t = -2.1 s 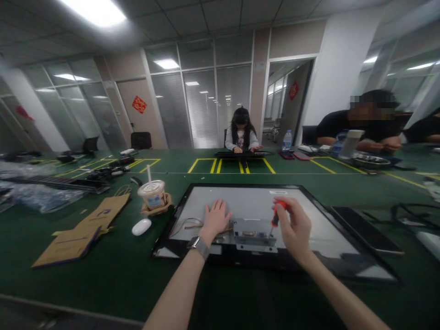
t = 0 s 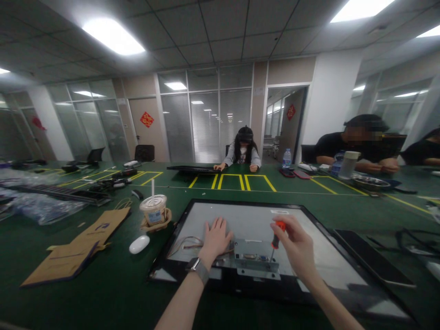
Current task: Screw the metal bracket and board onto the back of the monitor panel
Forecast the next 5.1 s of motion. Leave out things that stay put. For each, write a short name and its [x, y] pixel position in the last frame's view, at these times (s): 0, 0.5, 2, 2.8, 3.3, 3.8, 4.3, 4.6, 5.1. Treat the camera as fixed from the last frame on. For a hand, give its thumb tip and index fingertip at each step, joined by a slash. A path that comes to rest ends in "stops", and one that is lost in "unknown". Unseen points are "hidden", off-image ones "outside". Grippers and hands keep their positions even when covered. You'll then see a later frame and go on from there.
right hand: [273, 224]/[273, 221] [281, 222]/[273, 219] [278, 225]/[272, 224] [281, 225]/[272, 218] [276, 226]/[270, 221] [276, 226]/[272, 223] [271, 229]/[264, 218] [270, 226]/[271, 219] [271, 226]/[270, 220]

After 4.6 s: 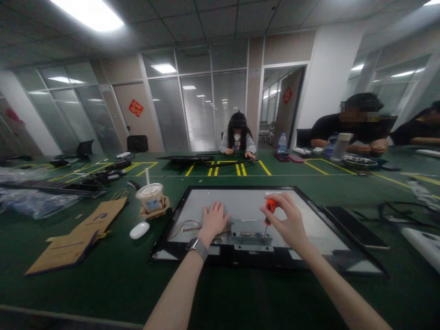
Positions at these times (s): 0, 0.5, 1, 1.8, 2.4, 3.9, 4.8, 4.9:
right hand: [264, 206]/[264, 200] [265, 206]/[264, 201] [269, 203]/[263, 197] [260, 212]/[260, 202] [259, 215]/[258, 199] [264, 215]/[261, 196] [266, 215]/[262, 197] [267, 217]/[263, 200]

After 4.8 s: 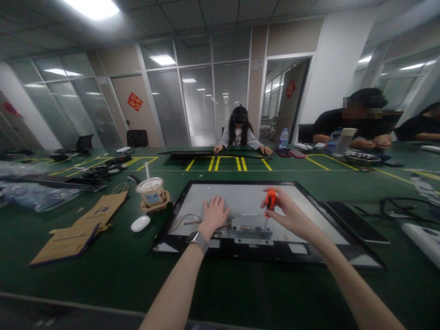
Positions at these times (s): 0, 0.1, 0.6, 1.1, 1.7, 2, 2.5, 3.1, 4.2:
right hand: [267, 210]/[263, 191] [268, 211]/[264, 195] [265, 213]/[259, 197] [268, 212]/[261, 192] [269, 210]/[264, 192] [266, 211]/[260, 193] [268, 213]/[264, 197] [267, 215]/[266, 208] [265, 214]/[261, 197]

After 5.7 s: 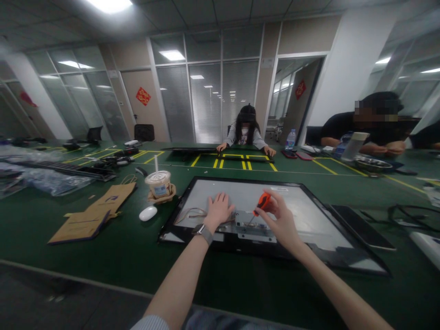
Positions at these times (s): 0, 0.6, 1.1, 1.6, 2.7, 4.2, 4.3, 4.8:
right hand: [258, 208]/[263, 192] [254, 208]/[253, 200] [256, 205]/[258, 194] stops

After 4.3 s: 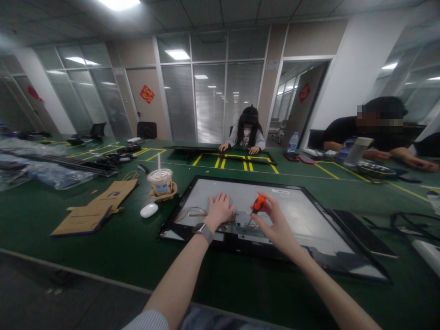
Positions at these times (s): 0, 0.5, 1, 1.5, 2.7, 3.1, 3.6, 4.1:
orange-handled screwdriver: [255, 211] [256, 210] [258, 209] [296, 196] [304, 219] stops
metal bracket with circuit board: [255, 227] [255, 227] [255, 227] [255, 227] [256, 225] [257, 222] [255, 215] [255, 216]
left hand: [233, 205]/[230, 196] [233, 205]/[229, 196] [233, 205]/[229, 196] [233, 205]/[229, 196] [236, 234]/[238, 216] [235, 229]/[238, 211] [238, 218]/[242, 205] [239, 220]/[242, 205]
right hand: [254, 214]/[258, 194] [258, 211]/[260, 193] [260, 210]/[261, 191] [295, 198]/[290, 183] [271, 238]/[264, 215] [272, 231]/[265, 210] [267, 222]/[262, 206] [268, 222]/[263, 206]

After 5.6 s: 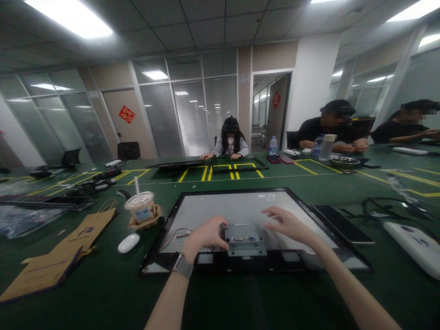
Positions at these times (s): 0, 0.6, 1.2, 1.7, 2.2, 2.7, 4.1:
orange-handled screwdriver: hidden [268, 209] [224, 208] [225, 224] [225, 223] [226, 224] [230, 221]
left hand: [227, 250]/[228, 229] [241, 218]/[239, 203] [225, 196]/[219, 185] [227, 212]/[222, 203] [229, 213]/[225, 206] [228, 214]/[225, 208] [235, 215]/[232, 205]
right hand: [265, 223]/[262, 214] [269, 212]/[267, 214] [256, 211]/[253, 208] [258, 248]/[246, 225] [259, 246]/[246, 228] stops

